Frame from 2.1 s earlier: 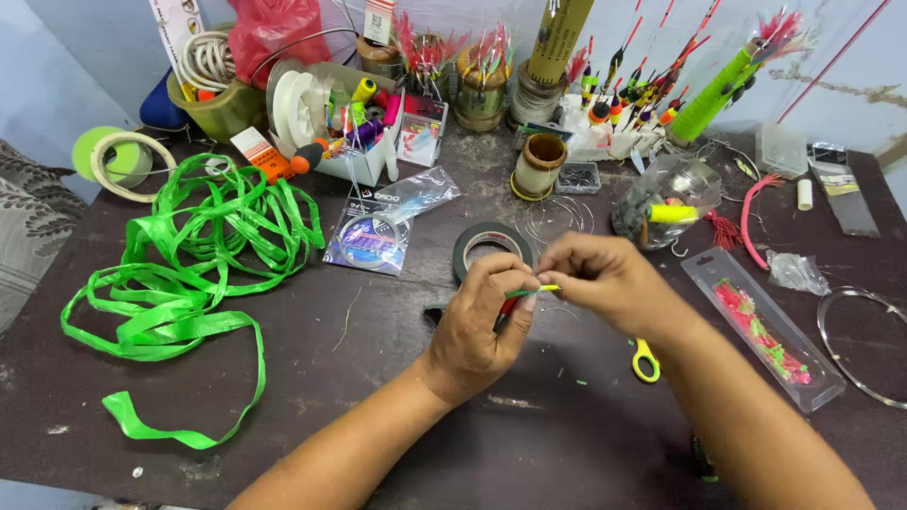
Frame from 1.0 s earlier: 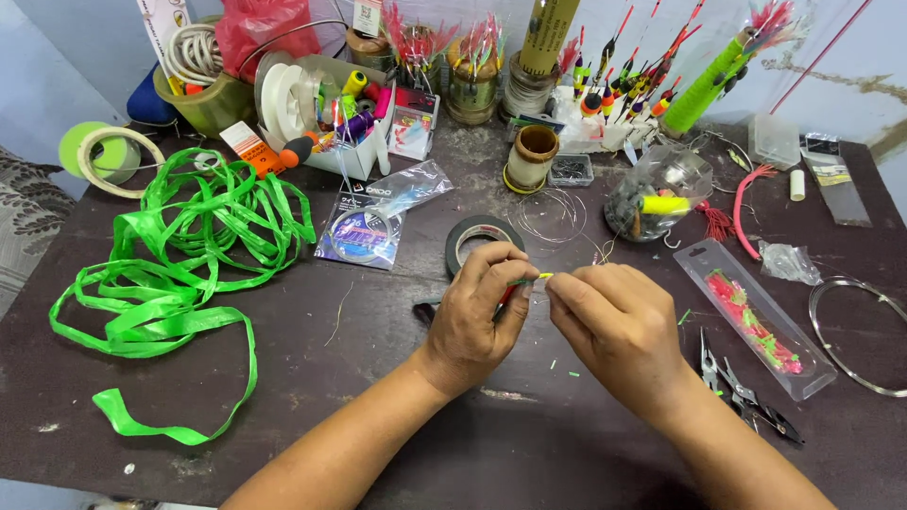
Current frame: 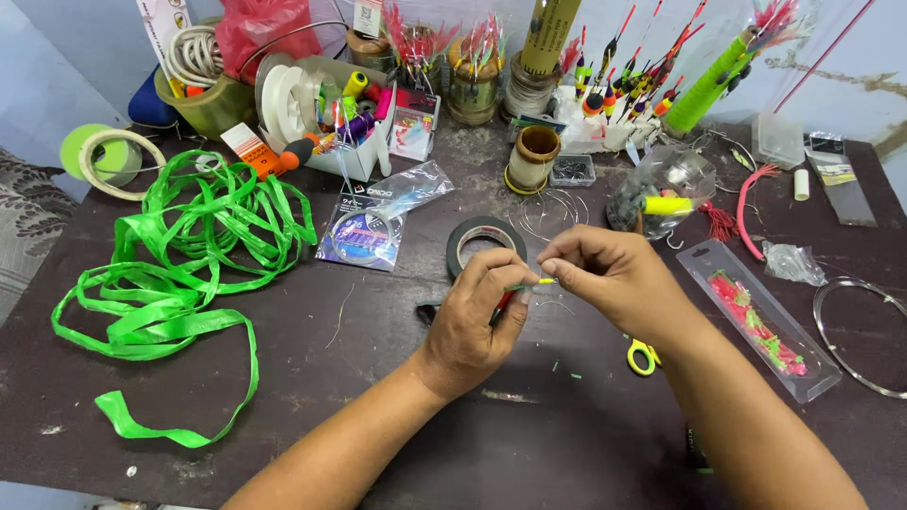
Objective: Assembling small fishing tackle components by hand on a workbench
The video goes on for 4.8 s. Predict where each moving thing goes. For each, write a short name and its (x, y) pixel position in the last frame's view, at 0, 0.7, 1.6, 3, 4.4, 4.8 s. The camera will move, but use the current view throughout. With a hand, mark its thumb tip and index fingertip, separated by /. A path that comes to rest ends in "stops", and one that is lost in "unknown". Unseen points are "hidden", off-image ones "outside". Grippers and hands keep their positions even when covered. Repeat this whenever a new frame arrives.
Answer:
thin yellow tying thread: (543, 268) (548, 299) (545, 271) (549, 271) (552, 275) (549, 299)
right hand: (547, 265)/(540, 261) (548, 303)/(544, 303) (552, 272)/(548, 269) (553, 267)/(550, 269) (560, 275)/(552, 270) (555, 305)/(552, 299)

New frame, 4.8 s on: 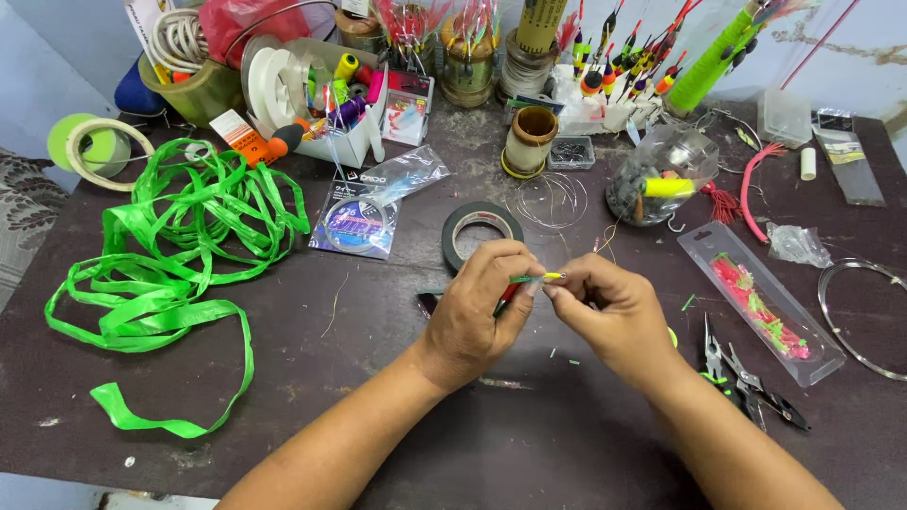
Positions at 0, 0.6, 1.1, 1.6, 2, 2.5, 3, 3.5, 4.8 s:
thin yellow tying thread: (546, 286) (559, 277) (551, 261) (549, 297) (554, 297) (554, 262) (549, 272) (552, 302) (555, 263)
right hand: (551, 292)/(549, 286) (558, 282)/(558, 283) (562, 263)/(554, 262) (553, 306)/(551, 306) (559, 303)/(555, 302) (555, 259)/(554, 258) (551, 274)/(550, 274) (554, 315)/(551, 314) (562, 260)/(553, 259)

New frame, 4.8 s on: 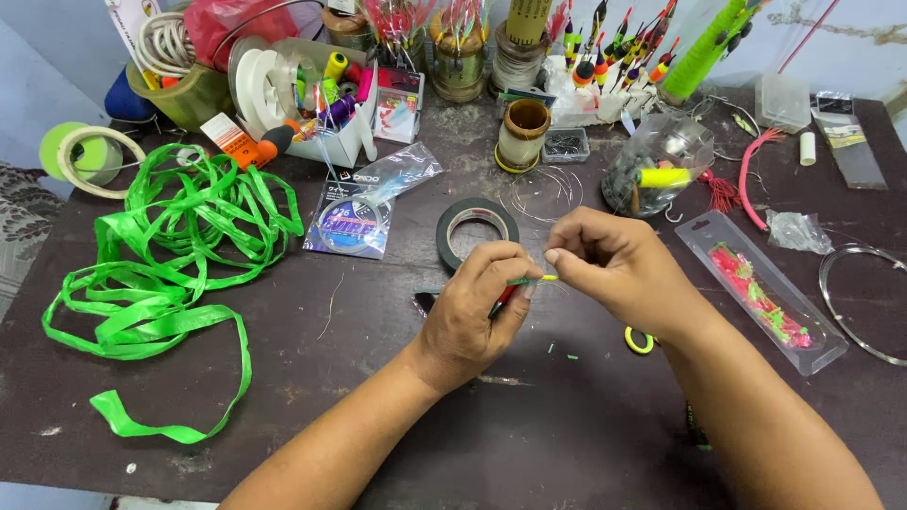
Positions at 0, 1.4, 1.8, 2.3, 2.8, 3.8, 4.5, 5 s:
thin yellow tying thread: (547, 259) (554, 269) (545, 276) (547, 259) (542, 276) (550, 271) (542, 268) (541, 300)
right hand: (554, 255)/(545, 255) (557, 273)/(554, 274) (550, 279)/(542, 281) (551, 257)/(550, 255) (547, 285)/(544, 284) (553, 272)/(553, 272) (547, 278)/(544, 277) (543, 311)/(540, 310)

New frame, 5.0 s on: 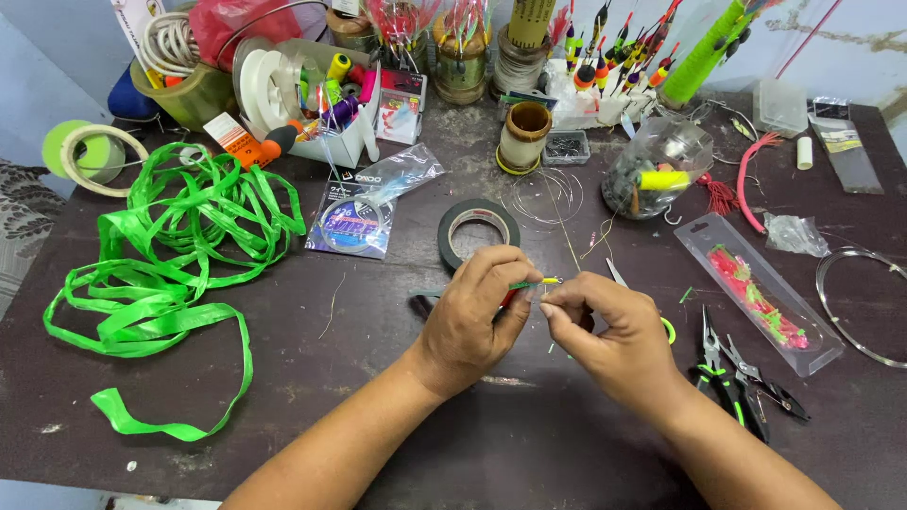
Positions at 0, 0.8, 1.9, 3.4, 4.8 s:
small yellow and green fishing lure: (536, 282) (545, 302) stops
thin yellow tying thread: (543, 299) (554, 279) (564, 315) (540, 328) (550, 276)
left hand: (531, 289)/(540, 276) (536, 304)/(546, 296) (531, 312)/(543, 298) (530, 302)/(538, 287) (532, 307)/(544, 294)
right hand: (544, 310)/(541, 309) (562, 274)/(557, 273) (567, 319)/(568, 323) (545, 339)/(536, 342) (552, 274)/(544, 278)

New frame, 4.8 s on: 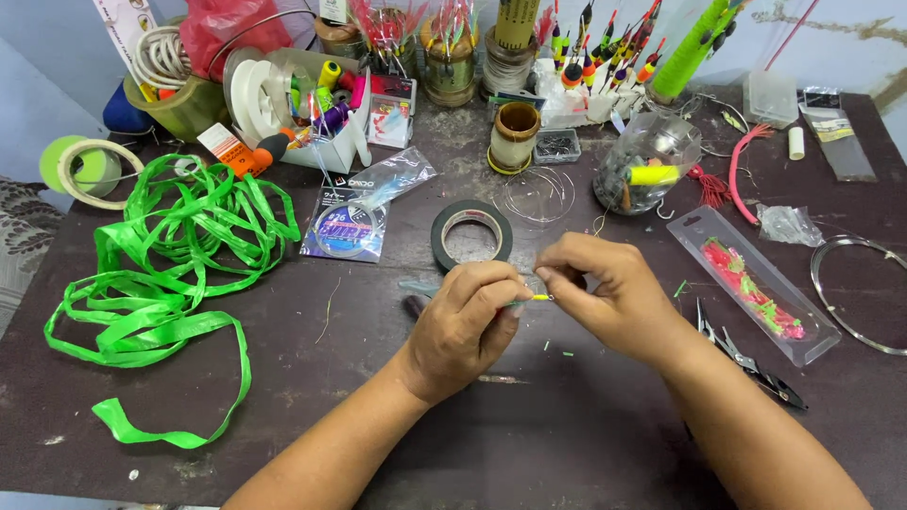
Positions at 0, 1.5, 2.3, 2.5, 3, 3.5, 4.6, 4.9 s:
thin yellow tying thread: (537, 273) (536, 273) (539, 319) (547, 312) (536, 277) (528, 312) (534, 279) (526, 301)
right hand: (539, 271)/(531, 275) (542, 270)/(530, 272) (542, 326)/(543, 330) (551, 315)/(541, 324) (543, 277)/(530, 280) (530, 320)/(528, 331) (540, 279)/(526, 281) (529, 312)/(530, 321)

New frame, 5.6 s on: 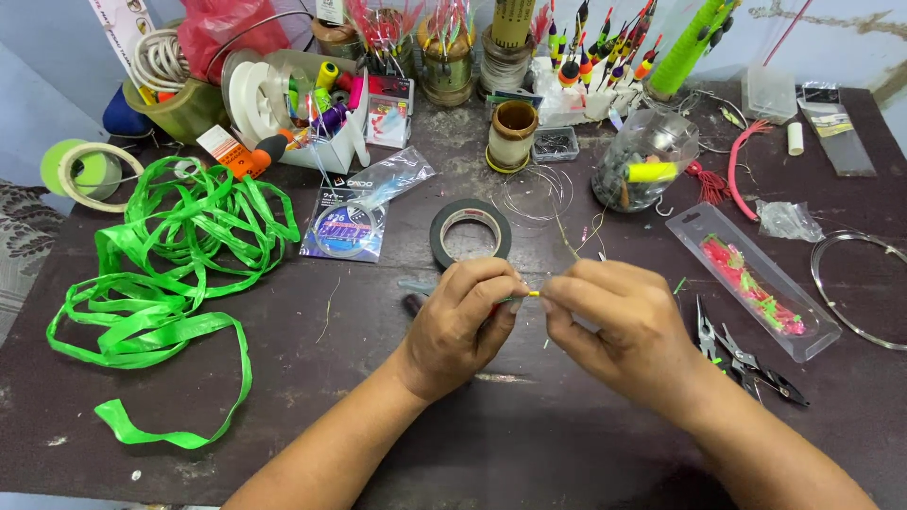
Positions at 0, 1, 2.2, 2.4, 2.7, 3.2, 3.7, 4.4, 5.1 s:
small yellow and green fishing lure: (522, 295) (515, 277) (516, 284) (513, 278) (514, 282) stops
thin yellow tying thread: (543, 293) (521, 298) (524, 260) (521, 284) (529, 310) (536, 273) (525, 271) (533, 308) (531, 260)
left hand: (518, 301)/(526, 285) (509, 281)/(517, 269) (510, 289)/(518, 275) (506, 285)/(514, 270) (509, 286)/(517, 272) (514, 296)/(522, 282) (510, 291)/(518, 277) (509, 286)/(517, 274) (511, 294)/(519, 280)
right hand: (546, 301)/(538, 304) (529, 306)/(517, 309) (527, 256)/(511, 256) (529, 293)/(523, 299) (535, 319)/(529, 327) (544, 274)/(533, 277) (532, 274)/(523, 277) (538, 316)/(527, 319) (536, 259)/(524, 262)

